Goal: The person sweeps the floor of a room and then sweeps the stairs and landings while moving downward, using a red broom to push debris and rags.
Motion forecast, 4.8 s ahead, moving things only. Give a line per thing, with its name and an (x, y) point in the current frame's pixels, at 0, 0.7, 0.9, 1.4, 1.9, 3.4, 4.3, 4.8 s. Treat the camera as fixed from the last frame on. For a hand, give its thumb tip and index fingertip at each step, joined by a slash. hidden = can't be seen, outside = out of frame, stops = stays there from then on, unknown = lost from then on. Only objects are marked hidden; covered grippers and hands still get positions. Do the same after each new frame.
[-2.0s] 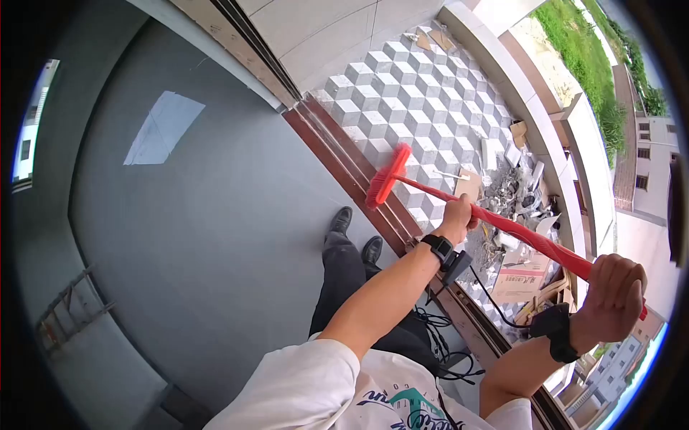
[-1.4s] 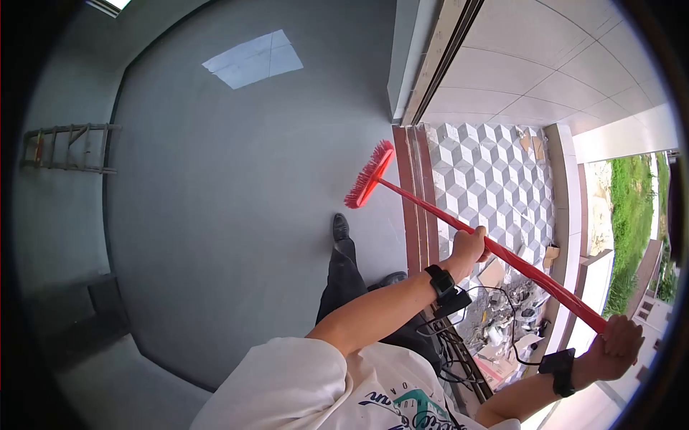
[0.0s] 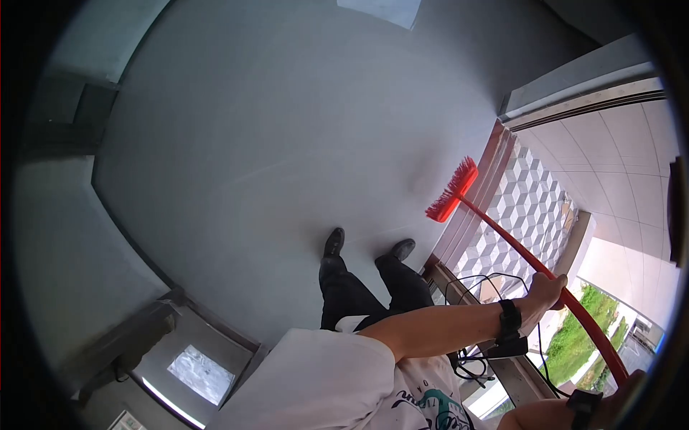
red broom: (521, 249) (326, 267) (448, 301) (452, 331) (365, 340) (175, 199) hidden (82, 61)
left hand: (562, 273)/(558, 285) (333, 245)/(340, 251) (470, 283)/(471, 293) (496, 336)/(498, 344) (379, 312)/(383, 315) (216, 188)/(225, 192) (156, 155)/(161, 155) (153, 238)/(156, 237)

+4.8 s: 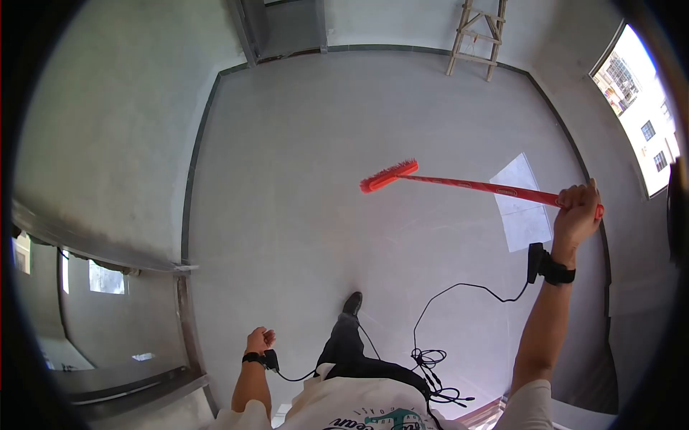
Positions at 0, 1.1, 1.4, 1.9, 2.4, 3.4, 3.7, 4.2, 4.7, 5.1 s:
red broom: (479, 186) hidden hidden (620, 174) (611, 130) (590, 106) (590, 108) (602, 124) (617, 150) (635, 183)

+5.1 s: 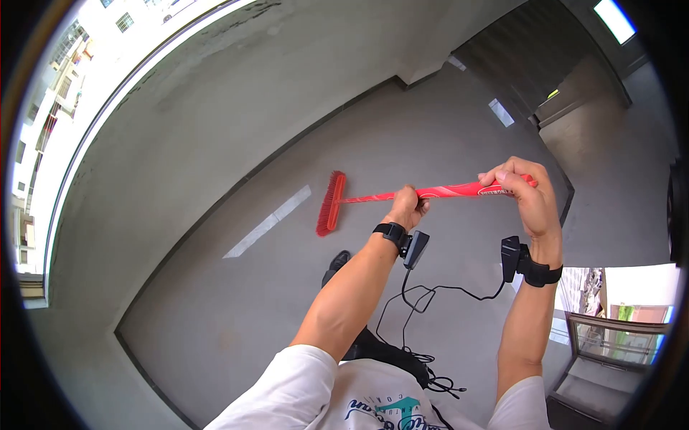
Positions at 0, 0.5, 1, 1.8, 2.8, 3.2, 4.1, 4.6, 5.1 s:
red broom: (396, 196) (497, 151) (477, 140) (393, 137) (534, 132) (545, 134) (582, 180) (550, 113) (585, 177)
left hand: (411, 198)/(418, 202) (481, 160)/(487, 163) (497, 139)/(502, 144) (409, 155)/(404, 159) (528, 153)/(528, 155) (544, 150)/(544, 152) (577, 192)/(574, 196) (542, 122)/(538, 124) (583, 192)/(577, 193)
right hand: (501, 192)/(492, 204) (551, 141)/(548, 148) (577, 117)/(578, 127) (465, 112)/(463, 116) (582, 132)/(583, 138) (581, 131)/(580, 136) (617, 222)/(617, 226) (576, 147)/(576, 148) (620, 208)/(620, 211)

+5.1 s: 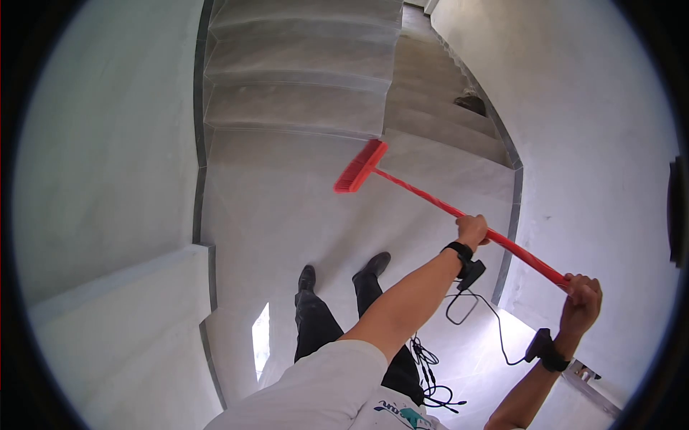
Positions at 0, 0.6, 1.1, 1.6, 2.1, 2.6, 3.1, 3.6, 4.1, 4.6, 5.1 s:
red broom: (458, 214) (292, 253) (427, 175) (527, 172) (529, 183) (529, 147) (470, 301) (475, 335) (505, 381) (560, 287) (588, 247)
left hand: (481, 217)/(469, 224) (315, 243)/(322, 250) (448, 174)/(454, 176) (533, 178)/(535, 187) (506, 212)/(504, 214) (525, 199)/(523, 201) (439, 337)/(433, 341) (446, 357)/(440, 362) (471, 371)/(468, 375) (535, 298)/(532, 304) (562, 261)/(561, 262)
right hand: (589, 287)/(586, 299) (434, 267)/(439, 277) (589, 151)/(600, 174) (654, 323)/(658, 309) unknown

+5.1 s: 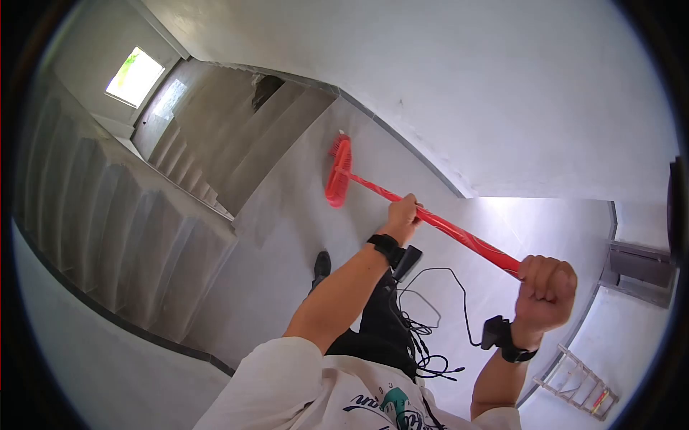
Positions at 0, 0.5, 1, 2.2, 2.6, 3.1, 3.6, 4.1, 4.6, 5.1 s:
red broom: (404, 203) (528, 185) (463, 52) (536, 161) (373, 4) outside outside (67, 185) (63, 180) (63, 144)
left hand: (415, 199)/(416, 201) (524, 194)/(525, 200) (431, 93)/(431, 95) (516, 185)/(515, 185) (394, 39)/(397, 43) (314, 1)/(319, 3) outside (118, 167)/(124, 163) (107, 136)/(114, 131) (118, 106)/(123, 94)
right hand: (558, 274)/(549, 296) (656, 201)/(650, 223) outside (620, 126)/(625, 146) unknown

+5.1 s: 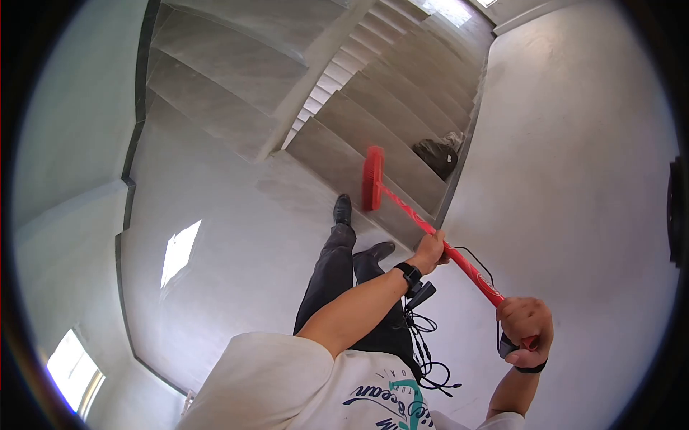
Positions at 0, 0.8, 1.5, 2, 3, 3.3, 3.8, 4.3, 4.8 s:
red broom: (433, 232) (489, 223) (425, 146) (506, 191) (541, 186) (539, 172) (520, 146) (532, 127) (531, 147)
dark crumpled rag: (436, 157) (436, 157) (436, 157) (436, 157) (436, 157) (436, 157) (436, 157) (501, 119) (499, 112)
left hand: (442, 231)/(448, 243) (492, 229)/(496, 237) (421, 153)/(421, 159) (502, 201)/(504, 208) (520, 194)/(520, 196) (526, 187)/(526, 192) (504, 166)/(504, 168) (521, 149)/(521, 150) (521, 171)/(520, 174)
right hand: (506, 362)/(524, 340) (596, 304)/(580, 313) (493, 197)/(490, 209) (573, 234)/(573, 244) (600, 221)/(591, 228) (594, 235)/(586, 246) (578, 173)/(571, 183) (584, 144)/(581, 158) (595, 162)/(589, 174)

